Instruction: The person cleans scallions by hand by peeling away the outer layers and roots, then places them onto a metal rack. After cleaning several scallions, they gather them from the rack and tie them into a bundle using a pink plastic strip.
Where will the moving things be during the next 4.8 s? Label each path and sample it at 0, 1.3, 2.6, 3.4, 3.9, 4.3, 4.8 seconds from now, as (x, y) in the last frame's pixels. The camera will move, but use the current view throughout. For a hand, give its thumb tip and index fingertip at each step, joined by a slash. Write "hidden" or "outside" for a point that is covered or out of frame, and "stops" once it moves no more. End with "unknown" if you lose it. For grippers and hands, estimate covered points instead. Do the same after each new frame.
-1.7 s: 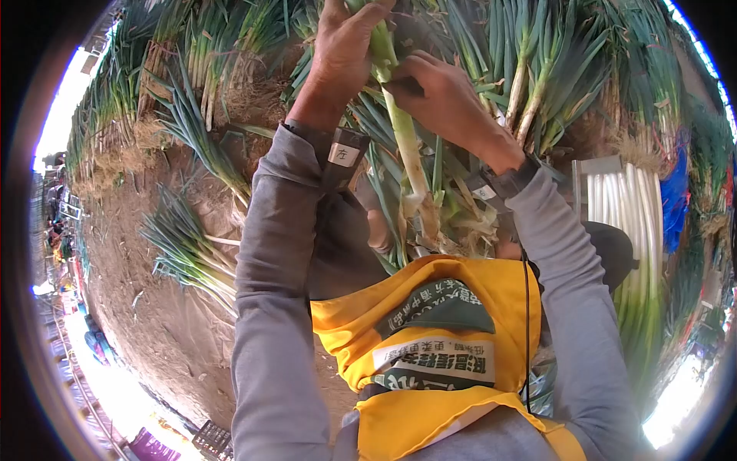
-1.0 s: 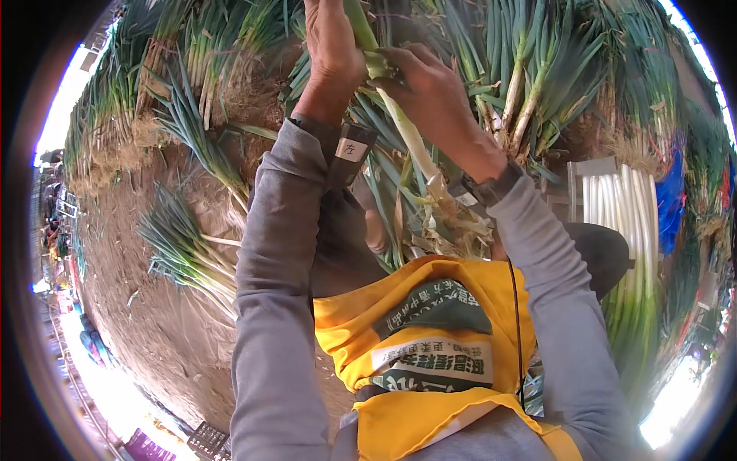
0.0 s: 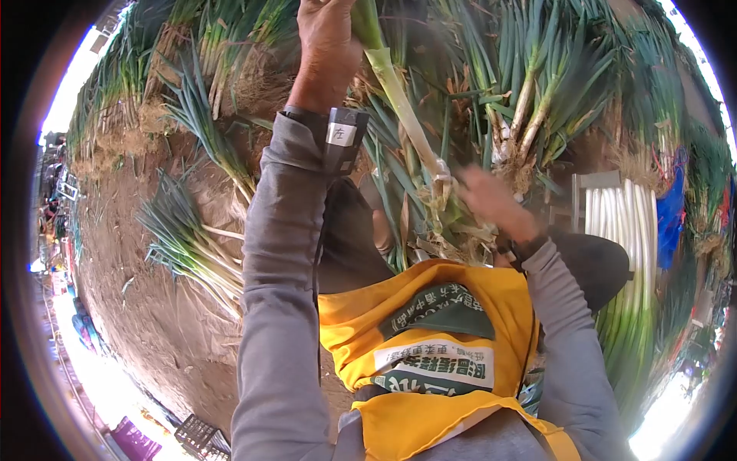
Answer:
long scallion with white stalk: (380, 62) (379, 56) (429, 43) (369, 38) (349, 33) (333, 34) (376, 43)
left hand: outside outside (410, 2)/outside outside outside outside outside
right hand: (459, 188)/(461, 178) (445, 146)/(451, 128) (436, 70)/(444, 58) (438, 176)/(445, 176) (424, 123)/(432, 98) (445, 170)/(444, 161) (418, 112)/(417, 106)

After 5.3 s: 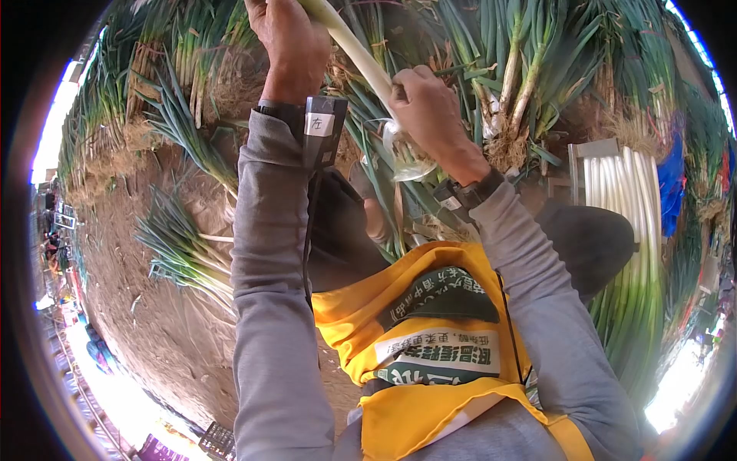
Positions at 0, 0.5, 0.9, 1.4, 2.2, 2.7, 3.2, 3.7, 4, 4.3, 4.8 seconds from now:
long scallion with white stalk: (339, 30) (331, 30) (329, 31) (328, 33) (341, 31) (331, 33) (334, 30) (316, 31) (323, 30) (313, 37) (306, 42)
right hand: (394, 89)/(398, 86) (396, 106)/(405, 104) (390, 99)/(395, 88) (382, 96)/(387, 92) (421, 98)/(416, 103) (433, 156)/(439, 139) (403, 80)/(397, 85) (445, 184)/(447, 182) (446, 128)/(442, 105) (416, 151)/(406, 136) (451, 179)/(452, 173)

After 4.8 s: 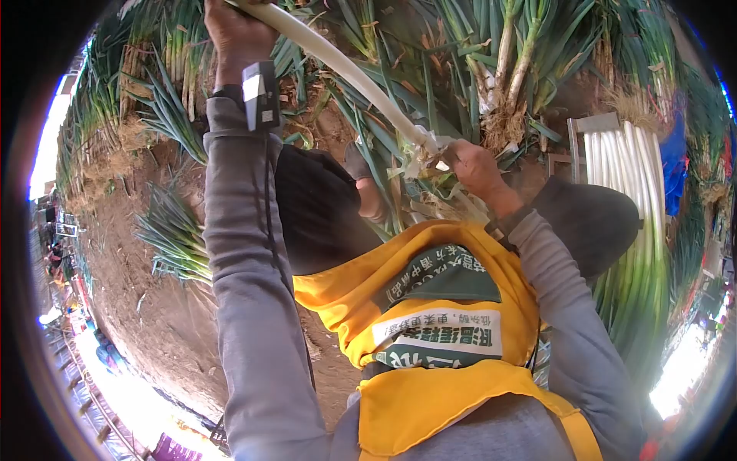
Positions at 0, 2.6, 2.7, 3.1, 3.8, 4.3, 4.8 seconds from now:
long scallion with white stalk: (287, 24) (267, 15) (251, 11) outside outside outside (645, 158)
left hand: outside outside outside outside outside outside (482, 2)/(485, 14)
right hand: (445, 153)/(446, 148) (390, 123)/(396, 113) (394, 137)/(397, 128) (426, 141)/(422, 112) (416, 96)/(412, 82) outside unknown

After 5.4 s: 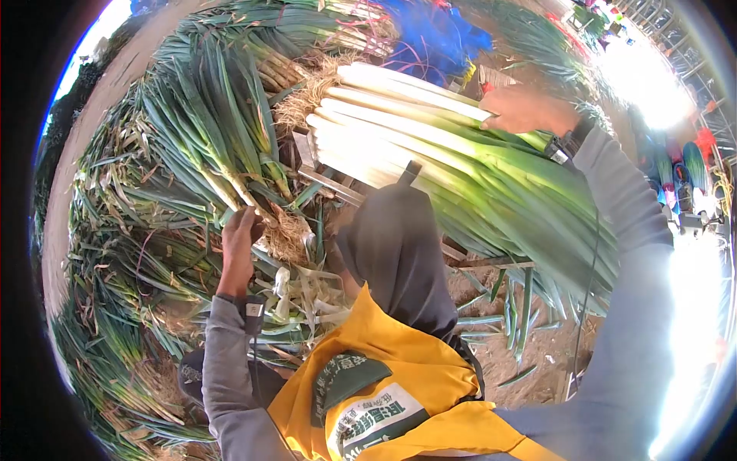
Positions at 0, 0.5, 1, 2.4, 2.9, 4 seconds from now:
long scallion with white stalk: (484, 115) (457, 116) (448, 120) (448, 120) (448, 120) hidden
left hand: (249, 207)/(255, 206) (384, 93)/(381, 79) (389, 98)/(386, 91) (350, 80)/(334, 72) (349, 81)/(335, 78) (140, 279)/(149, 271)
right hand: (486, 127)/(493, 116) (467, 128)/(458, 118) (488, 145)/(495, 117) (497, 154)/(496, 124) (497, 155)/(499, 124) (250, 241)/(258, 228)

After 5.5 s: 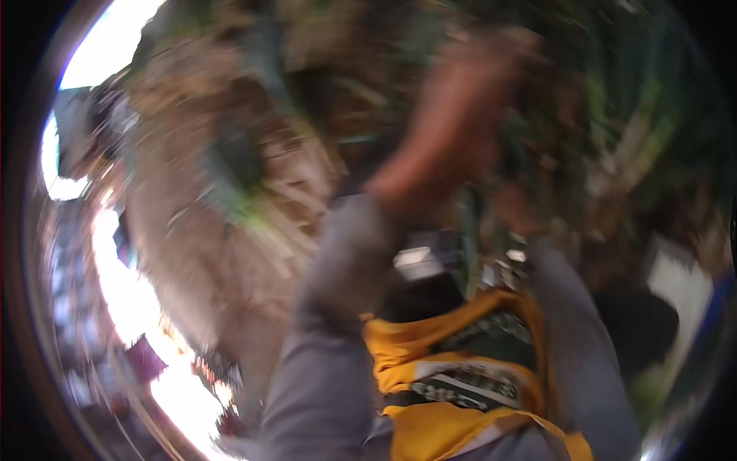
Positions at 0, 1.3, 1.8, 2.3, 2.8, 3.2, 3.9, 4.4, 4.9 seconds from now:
scallion with brown skin and roots: hidden (518, 99) (557, 93) (611, 108) (608, 114) (599, 108) (545, 58) (618, 133) (604, 124)
left hand: (517, 47)/(523, 37) (517, 65)/(528, 78) (528, 59)/(540, 64) (524, 31)/(528, 38) (555, 18)/(574, 21) (590, 41)/(588, 32) outside (596, 21)/(622, 51) (601, 38)/(614, 42)
right hand: (490, 198)/(490, 193) (518, 149)/(528, 145) (568, 148)/(576, 143) (637, 211)/(638, 180) (621, 284)/(620, 254) (604, 96)/(612, 86) (589, 198)/(601, 174) (614, 107)/(626, 80) (628, 118)/(624, 89)

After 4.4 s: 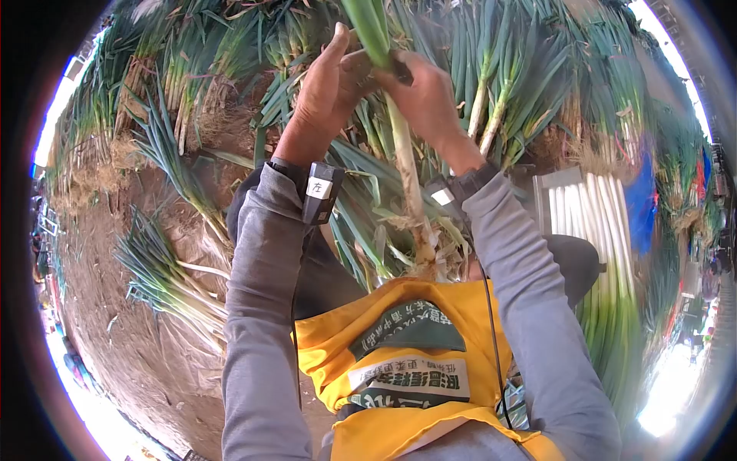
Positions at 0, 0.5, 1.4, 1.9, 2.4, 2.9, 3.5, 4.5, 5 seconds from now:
scallion with brown skin and roots: (391, 90) (365, 87) (294, 80) (315, 78) (296, 87) (277, 79) (275, 81) (282, 72) (297, 88)
left hand: (339, 28)/(376, 36) (346, 36)/(363, 34) (277, 26)/(270, 12) (287, 26)/(280, 6) (248, 17)/(246, 4) (211, 35)/(229, 23) (216, 32)/(235, 26) (223, 28)/(258, 17) (239, 23)/(272, 18)
right hand: (377, 75)/(386, 53) (361, 69)/(368, 57) (399, 217)/(402, 204) (378, 134)/(381, 134) (409, 248)/(411, 243) (388, 161)/(386, 149) (370, 160)/(373, 160) (367, 135)/(367, 125) (334, 125)/(335, 117)

